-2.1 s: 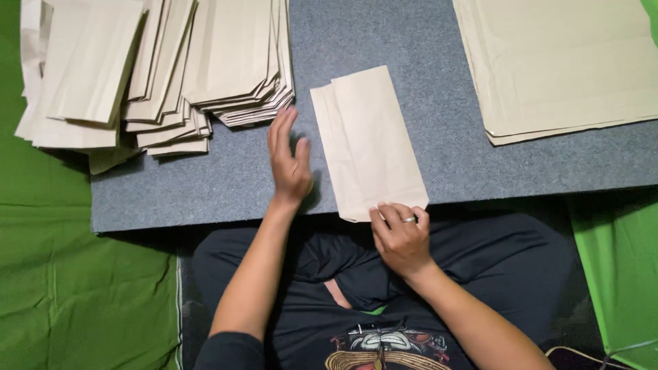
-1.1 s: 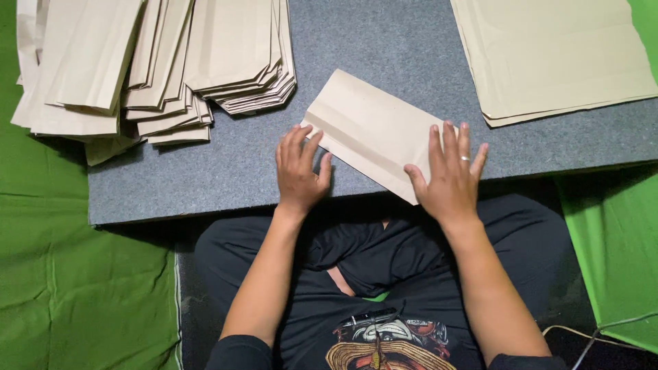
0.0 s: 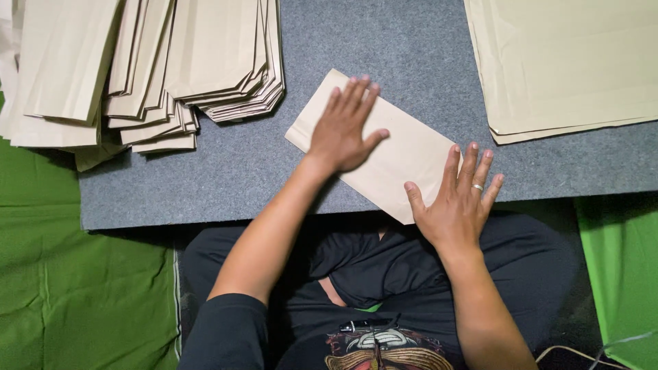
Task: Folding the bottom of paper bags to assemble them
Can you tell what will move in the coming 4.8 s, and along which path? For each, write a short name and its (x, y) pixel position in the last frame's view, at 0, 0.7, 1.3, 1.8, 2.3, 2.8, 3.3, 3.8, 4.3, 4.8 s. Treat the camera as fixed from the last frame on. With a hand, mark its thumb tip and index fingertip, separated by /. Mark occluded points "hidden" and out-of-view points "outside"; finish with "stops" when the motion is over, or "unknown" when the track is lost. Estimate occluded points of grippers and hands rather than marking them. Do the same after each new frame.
folded brown paper bag: (377, 147) (379, 146) (380, 148) (375, 152) (354, 128) (376, 124) (371, 130) (368, 130) stops
left hand: (392, 130)/(376, 87) (441, 196)/(439, 138) (358, 107)/(331, 70) (389, 228)/(389, 185) (312, 174)/(328, 154) (368, 237)/(361, 196) (349, 241)/(338, 195) stops
right hand: (408, 187)/(458, 149) (423, 191)/(463, 150) (416, 188)/(464, 153) (426, 184)/(460, 158) (411, 198)/(406, 187) (369, 225)/(364, 205) (354, 237)/(338, 204) (423, 160)/(436, 122) (380, 174)/(396, 132) (310, 203)/(303, 162)

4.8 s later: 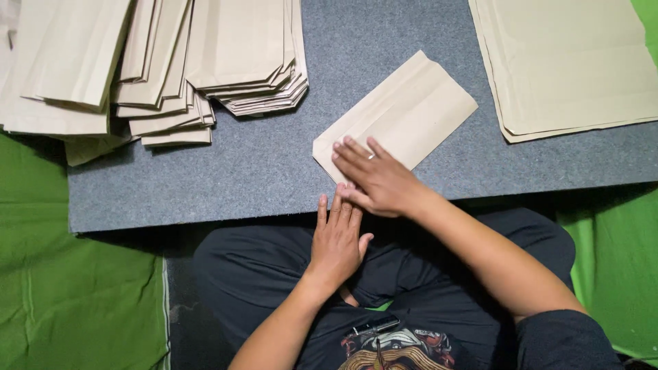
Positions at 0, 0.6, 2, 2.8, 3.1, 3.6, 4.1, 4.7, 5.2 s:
left hand: (372, 239)/(362, 193) (371, 240)/(362, 192) (406, 173)/(373, 126) (388, 179)/(344, 137) (391, 178)/(343, 137) (389, 175)/(343, 133) (388, 183)/(344, 137) (392, 183)/(343, 138) (393, 182)/(344, 138)
right hand: (339, 197)/(331, 157) (413, 102)/(430, 65) (401, 98)/(412, 59) (352, 159)/(346, 120) (378, 121)/(382, 81) (397, 97)/(410, 58) (363, 156)/(365, 116) (401, 110)/(410, 71) (379, 123)/(387, 83)

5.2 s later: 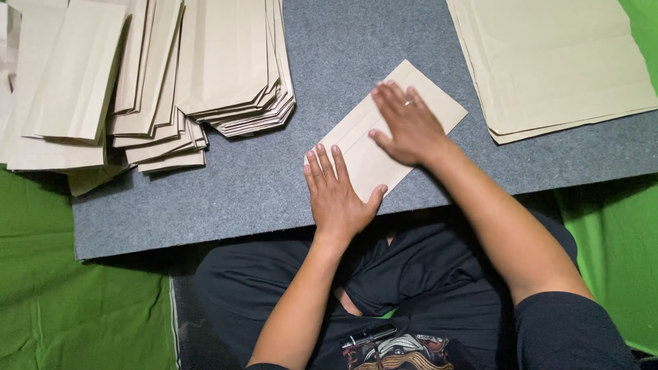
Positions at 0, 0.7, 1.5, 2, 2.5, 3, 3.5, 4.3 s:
left hand: (385, 191)/(333, 150) (384, 190)/(334, 147) (379, 193)/(336, 149) (386, 195)/(336, 150) (370, 202)/(337, 150) (385, 196)/(336, 150) (376, 198)/(336, 149) (387, 197)/(335, 151)
right hand: (367, 134)/(373, 94) (354, 154)/(346, 119) (368, 183)/(353, 152) (411, 142)/(409, 106) (367, 205)/(349, 175) (399, 153)/(387, 123) (370, 197)/(356, 166) (427, 123)/(424, 97)

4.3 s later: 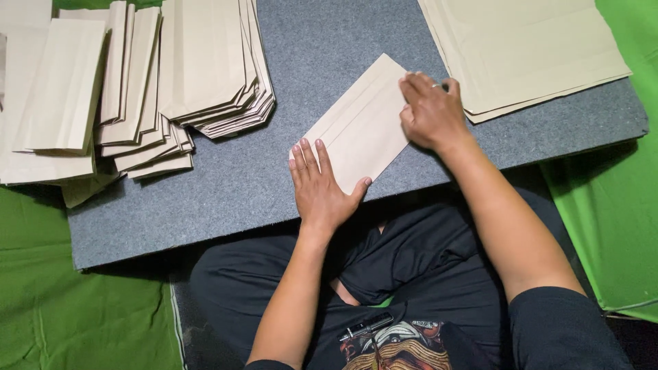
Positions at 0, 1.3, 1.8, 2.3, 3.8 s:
left hand: (371, 183)/(317, 143) (368, 180)/(316, 142) (369, 179)/(316, 141) (368, 180)/(311, 143) (351, 192)/(292, 156)
right hand: (405, 109)/(400, 84) (366, 98)/(383, 56) (343, 135)/(343, 93) (356, 113)/(374, 63) (356, 100)/(371, 56)

